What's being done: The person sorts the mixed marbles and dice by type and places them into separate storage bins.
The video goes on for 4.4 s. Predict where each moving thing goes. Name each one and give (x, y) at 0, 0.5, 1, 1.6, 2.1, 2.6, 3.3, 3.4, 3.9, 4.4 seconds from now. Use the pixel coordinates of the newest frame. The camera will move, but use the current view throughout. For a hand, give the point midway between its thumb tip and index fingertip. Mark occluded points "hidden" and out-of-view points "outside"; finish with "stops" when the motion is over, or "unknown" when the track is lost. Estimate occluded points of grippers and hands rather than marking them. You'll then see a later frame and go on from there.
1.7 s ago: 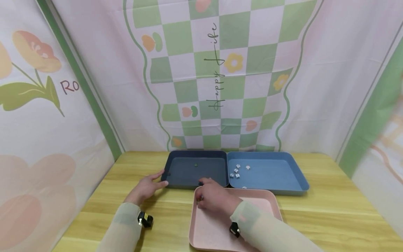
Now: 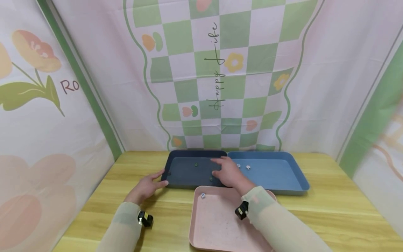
white die: (203, 196) (203, 196) (203, 196) (206, 198) (208, 201) (206, 194) (236, 162) (241, 162) (247, 162) (245, 175)
right hand: (220, 165) (216, 173) (212, 195) (215, 198) (218, 203) (216, 195) (244, 164) (248, 162) (255, 162) (259, 153)

